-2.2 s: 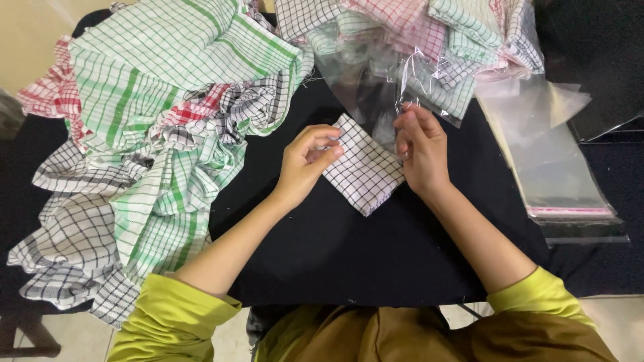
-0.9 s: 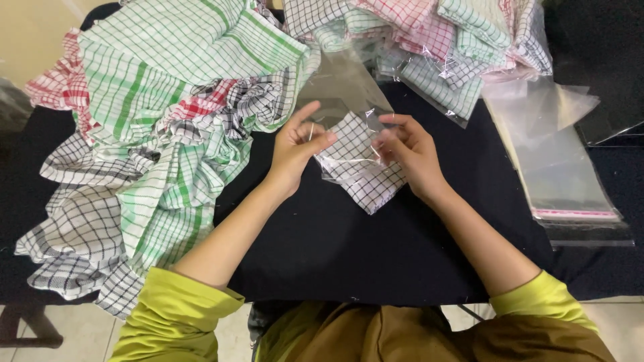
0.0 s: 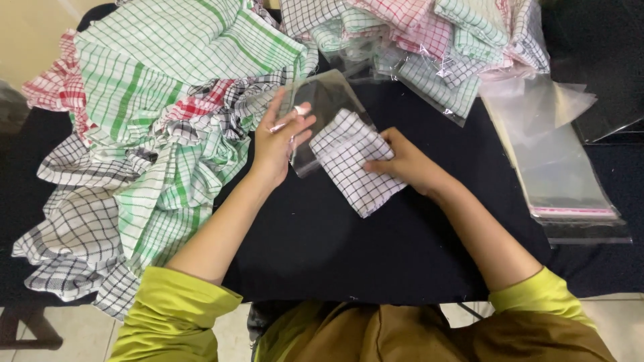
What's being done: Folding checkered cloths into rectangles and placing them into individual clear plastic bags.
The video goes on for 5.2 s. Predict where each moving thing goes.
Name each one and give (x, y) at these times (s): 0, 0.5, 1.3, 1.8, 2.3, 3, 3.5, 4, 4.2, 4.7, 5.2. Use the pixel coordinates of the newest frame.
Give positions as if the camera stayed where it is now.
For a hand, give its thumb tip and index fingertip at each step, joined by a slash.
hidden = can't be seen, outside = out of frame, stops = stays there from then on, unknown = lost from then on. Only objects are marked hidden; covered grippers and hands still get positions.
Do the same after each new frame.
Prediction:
folded black-and-white checkered cloth: (357, 163) (373, 145) (363, 156) (356, 176) (358, 177) (335, 125) (336, 127) (345, 126) (345, 134) (343, 127) (335, 121)
clear plastic bag: (324, 116) (292, 99) (307, 105) (334, 111) (339, 119) (283, 88) (293, 95) (302, 100) (305, 100) (322, 111) (333, 120)
left hand: (302, 119)/(280, 90) (268, 96)/(269, 80) (290, 107)/(297, 86) (314, 124)/(317, 97) (335, 139)/(334, 107) (298, 104)/(274, 77) (318, 120)/(305, 103) (308, 117)/(310, 116) (312, 115)/(307, 110) (356, 145)/(338, 130) (353, 146)/(345, 137)
right hand: (364, 165)/(373, 146) (379, 138)/(373, 120) (403, 112)/(361, 128) (388, 119)/(348, 144) (382, 121)/(355, 143) (383, 125)/(363, 135) (364, 143)/(361, 138) (377, 130)/(371, 137) (370, 142)/(365, 143) (370, 133)/(366, 134) (376, 138)/(367, 133)

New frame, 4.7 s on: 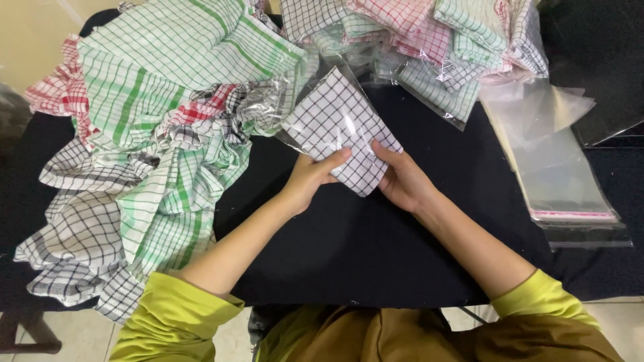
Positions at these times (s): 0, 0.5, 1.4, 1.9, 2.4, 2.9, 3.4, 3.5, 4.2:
folded black-and-white checkered cloth: (343, 131) (336, 125) (357, 181) (526, 18) (529, 26) stops
clear plastic bag: (322, 116) (334, 124) (357, 190) (526, 18) (529, 26) stops
green-and-white checkered cloth: (176, 57) (176, 57) (176, 57) (176, 57) (176, 57) (174, 58) (280, 126) (291, 132) (373, 135)
left hand: (356, 149)/(338, 134) (353, 150)/(345, 140) (334, 223)/(352, 196) (335, 223)/(361, 176) (281, 122)/(267, 95) (260, 104)/(239, 77) (373, 217)/(394, 198) (369, 209)/(383, 199) (300, 137)/(296, 115)
right hand: (370, 137)/(366, 138) (376, 142)/(367, 137) (373, 167)/(373, 171) (474, 89)/(461, 83) (381, 139)/(375, 131) (385, 135)/(378, 130) (386, 131)/(387, 119) (393, 129)/(399, 111) (486, 90)/(498, 84)

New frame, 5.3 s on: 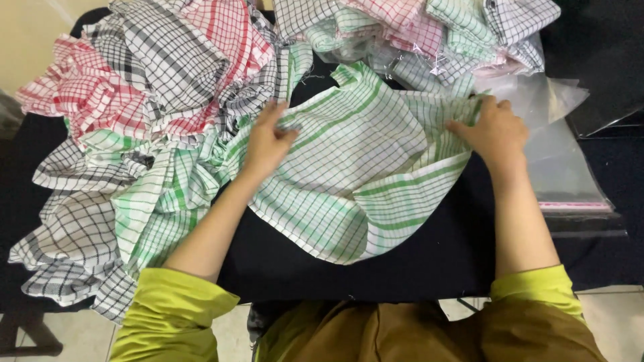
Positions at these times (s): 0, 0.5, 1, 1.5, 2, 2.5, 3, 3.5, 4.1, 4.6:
green-and-white checkered cloth: (352, 161) (349, 161) (330, 132) (346, 133) (372, 139) (371, 148) (376, 136) (380, 147) (372, 125) (368, 130)
left hand: (303, 134)/(290, 103) (289, 122)/(290, 114) (302, 144)/(313, 136) (288, 147)/(295, 136) (304, 210)/(318, 190) (298, 169)/(296, 171) (290, 168)/(289, 117) (288, 134)/(289, 111) (259, 99)/(247, 79) (299, 169)/(292, 126)
right hand: (447, 123)/(487, 105) (468, 113)/(464, 97) (372, 157)/(348, 132) (467, 161)/(471, 158) (511, 115)/(503, 112) (474, 138)/(466, 138) (468, 131)/(466, 129) (475, 135)/(488, 133) (498, 88)/(494, 88) (461, 137)/(487, 127)

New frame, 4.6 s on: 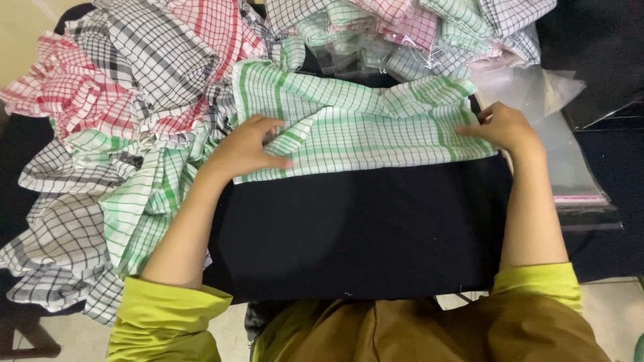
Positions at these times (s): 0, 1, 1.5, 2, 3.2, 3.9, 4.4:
left hand: (293, 166)/(286, 123) (244, 119)/(251, 103) (254, 106)/(245, 66) (253, 97)/(254, 94) (266, 139)/(257, 111) (267, 128)/(244, 99) (317, 162)/(316, 142)
right hand: (457, 131)/(483, 121) (471, 106)/(472, 99) (465, 91)/(475, 72) (460, 96)/(464, 89) (488, 136)/(477, 135) (472, 118)/(484, 117) (467, 127)/(491, 103)

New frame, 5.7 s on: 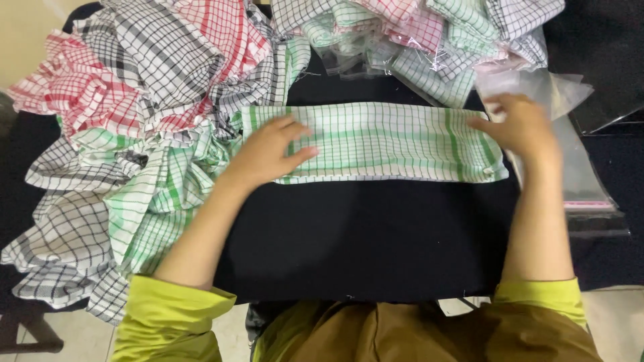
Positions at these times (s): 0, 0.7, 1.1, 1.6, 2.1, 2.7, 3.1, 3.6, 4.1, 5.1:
green-and-white checkered cloth: (372, 142) (366, 143) (368, 143) (367, 143) (375, 142) (406, 140) (407, 140) (409, 139) (410, 138) (406, 142)
left hand: (319, 151)/(316, 135) (326, 142)/(315, 116) (294, 127)/(268, 102) (274, 144)/(246, 110) (272, 137)/(268, 87) (359, 206)/(367, 137) (344, 171)/(344, 115) (350, 177)/(367, 162) (361, 201)/(357, 171) (352, 155)/(336, 124)
right hand: (467, 121)/(486, 101) (388, 125)/(398, 106) (408, 119)/(422, 104) (359, 146)/(362, 122) (322, 190)/(307, 158) (364, 124)/(383, 107) (359, 129)/(361, 103) (377, 123)/(376, 91) (365, 128)/(367, 90) (324, 175)/(322, 125)

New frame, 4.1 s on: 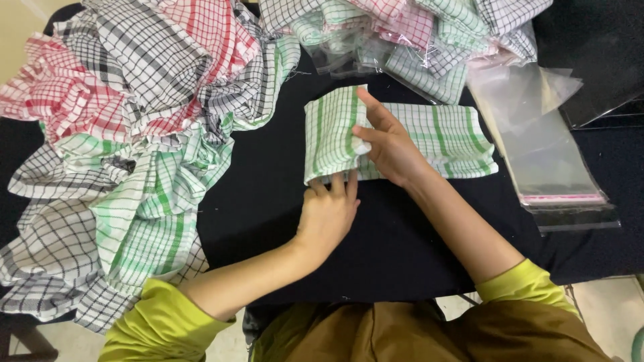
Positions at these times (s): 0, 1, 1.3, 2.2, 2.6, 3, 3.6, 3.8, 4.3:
green-and-white checkered cloth: (402, 138) (398, 142) (399, 141) (374, 139) (375, 140) (378, 146) (385, 142) (371, 142) (344, 165)
left hand: (355, 202)/(350, 172) (345, 157)/(328, 125) (329, 160)/(311, 120) (364, 182)/(356, 128) (357, 190)/(379, 154) (357, 192)/(379, 167) (357, 173)/(318, 134) (362, 170)/(332, 123) (373, 180)/(365, 130)
right hand: (357, 129)/(359, 90) (316, 177)/(314, 127) (326, 162)/(336, 134) (380, 118)/(349, 123) (377, 121)/(358, 117) (393, 111)/(404, 79) (357, 129)/(355, 106) (366, 126)/(345, 119) (362, 125)/(341, 129)

